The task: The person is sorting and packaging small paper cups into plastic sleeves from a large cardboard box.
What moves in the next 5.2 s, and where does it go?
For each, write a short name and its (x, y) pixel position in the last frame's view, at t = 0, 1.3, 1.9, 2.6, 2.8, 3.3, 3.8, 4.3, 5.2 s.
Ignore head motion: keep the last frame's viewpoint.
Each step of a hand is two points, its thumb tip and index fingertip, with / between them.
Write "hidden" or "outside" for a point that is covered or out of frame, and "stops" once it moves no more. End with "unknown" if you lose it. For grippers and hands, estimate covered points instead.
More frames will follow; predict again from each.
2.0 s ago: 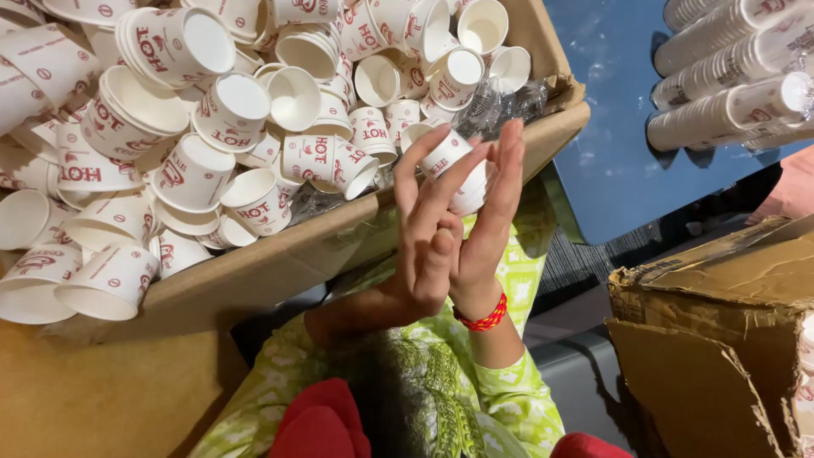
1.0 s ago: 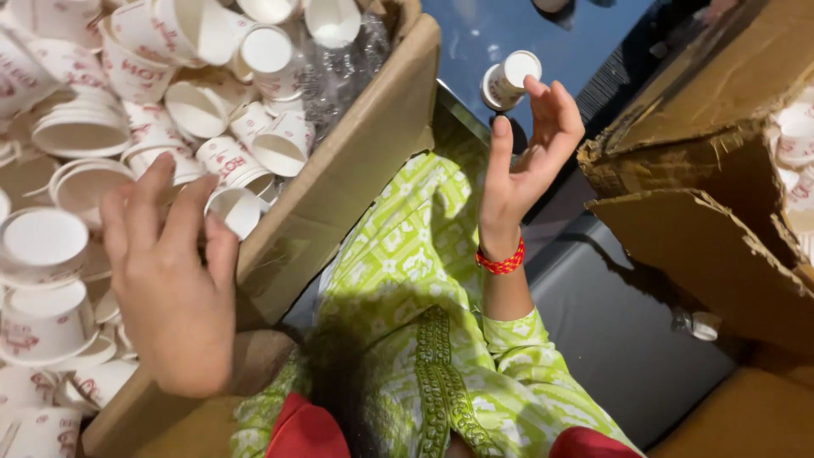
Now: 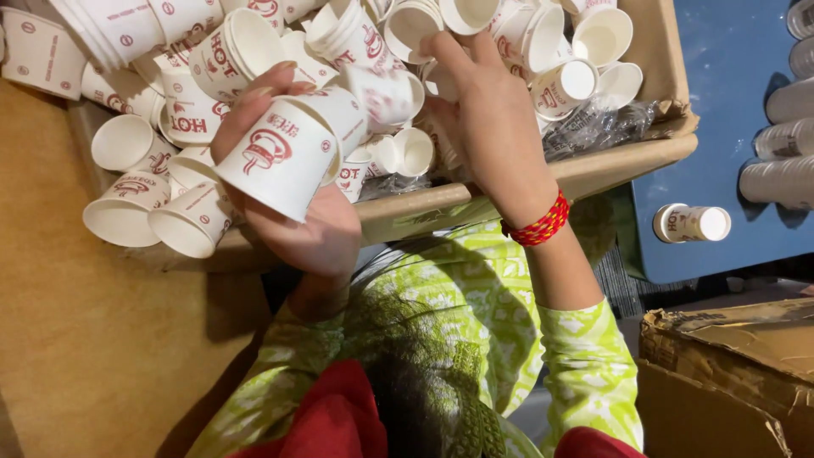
single paper cup: (280, 156) (661, 271) (766, 229) (785, 249) (768, 243) (768, 243) (768, 243) hidden hidden
bunch of nested paper cups: (443, 83) (722, 345) (718, 351) (708, 354) (701, 345) (669, 280) (685, 297) (771, 241) (748, 232)
left hand: (251, 174)/(273, 108) (687, 223)/(710, 271) outside (777, 288)/outside (767, 355)/outside (707, 276)/(708, 243) (725, 308)/(744, 258) (658, 289)/(680, 258) (302, 227)/(287, 224)
right hand: (430, 105)/(430, 49) (731, 396)/(749, 363) (726, 402)/(747, 367) (722, 406)/(734, 370) (720, 400)/(734, 360) (661, 331)/(704, 306) (695, 322)/(767, 312) (760, 230)/outside (418, 186)/(402, 92)

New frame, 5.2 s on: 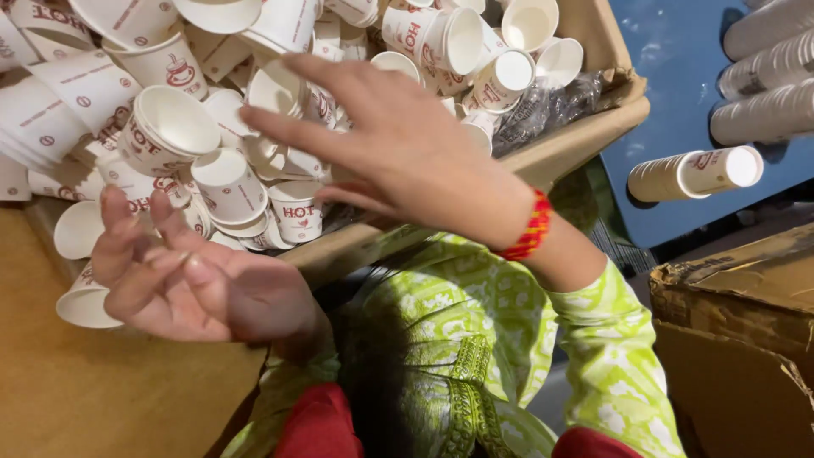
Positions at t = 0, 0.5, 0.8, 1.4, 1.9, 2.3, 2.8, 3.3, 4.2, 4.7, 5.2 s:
few paper cups: hidden hidden hidden hidden hidden (250, 235) (590, 320) (593, 228) (701, 223) outside outside
bunch of nested paper cups: hidden hidden hidden hidden hidden (482, 139) (655, 271) (602, 299) (609, 298) (610, 302) (645, 327)
left hand: (188, 258)/(172, 258) (303, 189)/(271, 148) (328, 196)/(274, 144) (328, 182)/(306, 150) (312, 169)/(300, 153) (235, 170)/(230, 171) (498, 210)/(523, 251) (563, 195)/(588, 210) (643, 228)/(664, 177) (789, 211)/(796, 171) (654, 346)/(693, 304)
right hand: (325, 191)/(251, 108) (287, 186)/(224, 110) (283, 165)/(271, 131) (306, 66)/outside (341, 60)/outside (482, 185)/(503, 129) (615, 287)/(643, 264) (573, 306)/(594, 302) (588, 306)/(597, 299) (589, 309)/(598, 306) (625, 325)/(618, 299)

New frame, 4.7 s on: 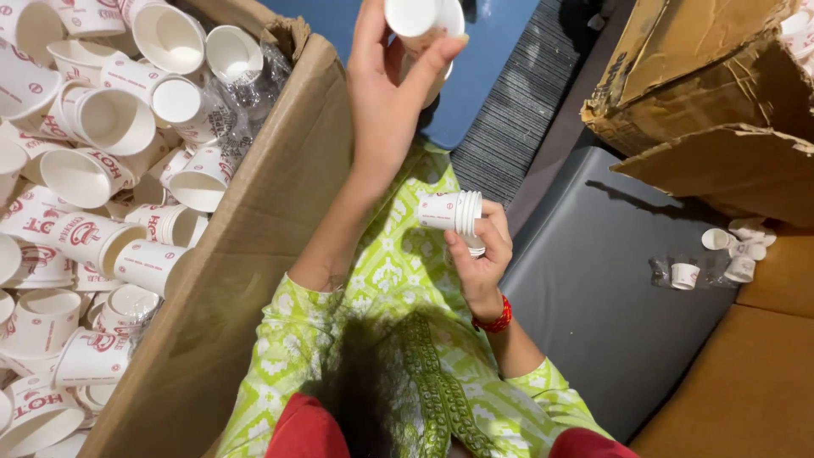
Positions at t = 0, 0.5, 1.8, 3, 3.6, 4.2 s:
few paper cups: (422, 19) (464, 35) (464, 35) hidden hidden hidden
bunch of nested paper cups: (452, 214) (472, 219) (459, 222) outside (455, 5) (455, 5)
left hand: (459, 45)/(431, 12) (475, 236)/(470, 177) (475, 238)/(480, 178) (234, 376)/(203, 360) (140, 297)/(91, 266) (148, 294)/(100, 258)
right hand: (448, 232)/(454, 222) (479, 220)/(466, 201) (478, 205)/(453, 194) (435, 21)/outside (302, 141)/(311, 99) (112, 181)/(9, 146)

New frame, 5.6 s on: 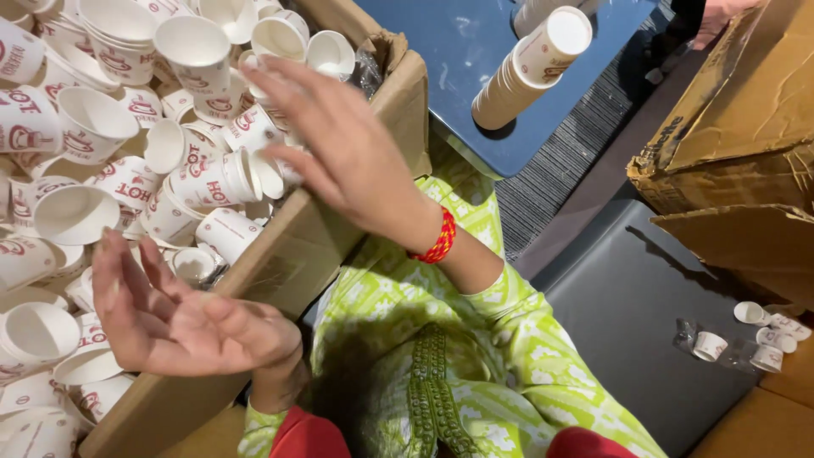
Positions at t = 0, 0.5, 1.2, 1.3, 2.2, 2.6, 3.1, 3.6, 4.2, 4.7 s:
clear plastic sleeve: (366, 73) (346, 60) (365, 82) (378, 97) (444, 319) (453, 311) (525, 299) (596, 164) (496, 266) (540, 117)
left hand: (209, 293)/(106, 289) (302, 249)/(270, 239) (372, 213)/(293, 165) (393, 214)/(314, 157) (459, 230)/(475, 215) (439, 215)/(451, 208) (452, 213)/(450, 207) (465, 174)/(471, 176) (461, 134)/(480, 147) outside
right hand: (258, 175)/(253, 82) (281, 113)/(299, 82) (483, 142)/(488, 122) (510, 161)/(522, 144) (470, 249)/(477, 216) (481, 239)/(482, 237) (516, 206)/(512, 209) (510, 201)/(512, 181) (538, 144)/(527, 146) outside

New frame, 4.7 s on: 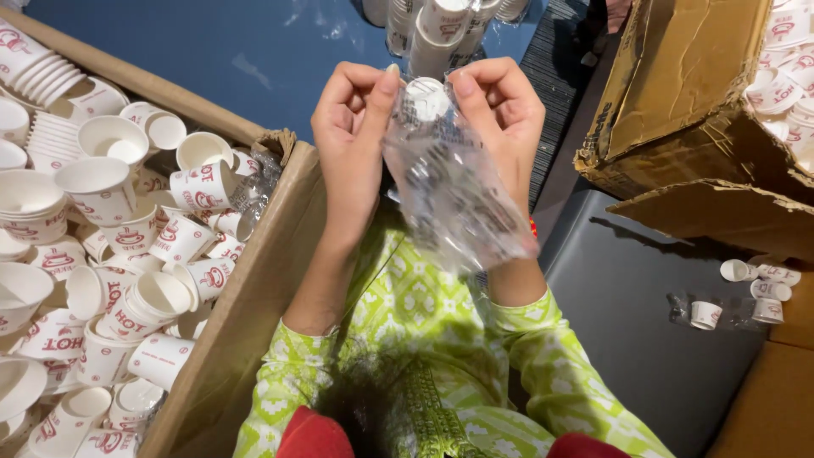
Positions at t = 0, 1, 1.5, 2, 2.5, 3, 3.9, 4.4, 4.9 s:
stack of paper cups: (424, 121) (424, 127) (414, 249) (397, 368) (393, 381) (412, 302) (423, 323) (462, 351) (369, 315)
clear plastic sleeve: (448, 184) (427, 102) (407, 264) (396, 360) (394, 373) (412, 299) (422, 324) (462, 353) (368, 324)
left hand: (390, 78)/(390, 96) (386, 134)/(377, 136) (400, 177)/(393, 180) (392, 245)/(379, 249) (418, 282)/(412, 278) (451, 301)/(424, 227) (416, 273)/(408, 253) (462, 298)/(451, 307) (348, 226)/(362, 223)
right hand: (461, 76)/(459, 81) (442, 128)/(447, 99) (453, 164)/(444, 172) (419, 272)/(422, 287) (421, 376)/(404, 344) (446, 228)/(438, 232) (445, 256)/(435, 259) (481, 256)/(472, 280) (376, 285)/(359, 277)

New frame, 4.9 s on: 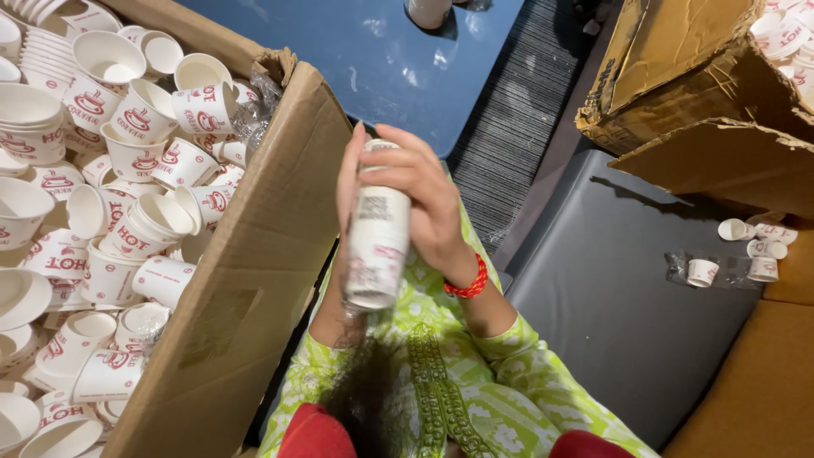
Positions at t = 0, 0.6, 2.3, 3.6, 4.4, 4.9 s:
stack of paper cups: (378, 226) (446, 83) hidden hidden hidden hidden
clear plastic sleeve: (376, 235) (446, 83) hidden hidden hidden hidden
small printed paper cup: hidden hidden hidden hidden (66, 235) (144, 169)
white printed paper cup: hidden hidden hidden hidden outside (70, 55)
right hand: (387, 192)/(370, 177) (411, 132)/(439, 96) outside (120, 231)/(73, 218) (103, 254)/(4, 226) (153, 204)/(92, 166)

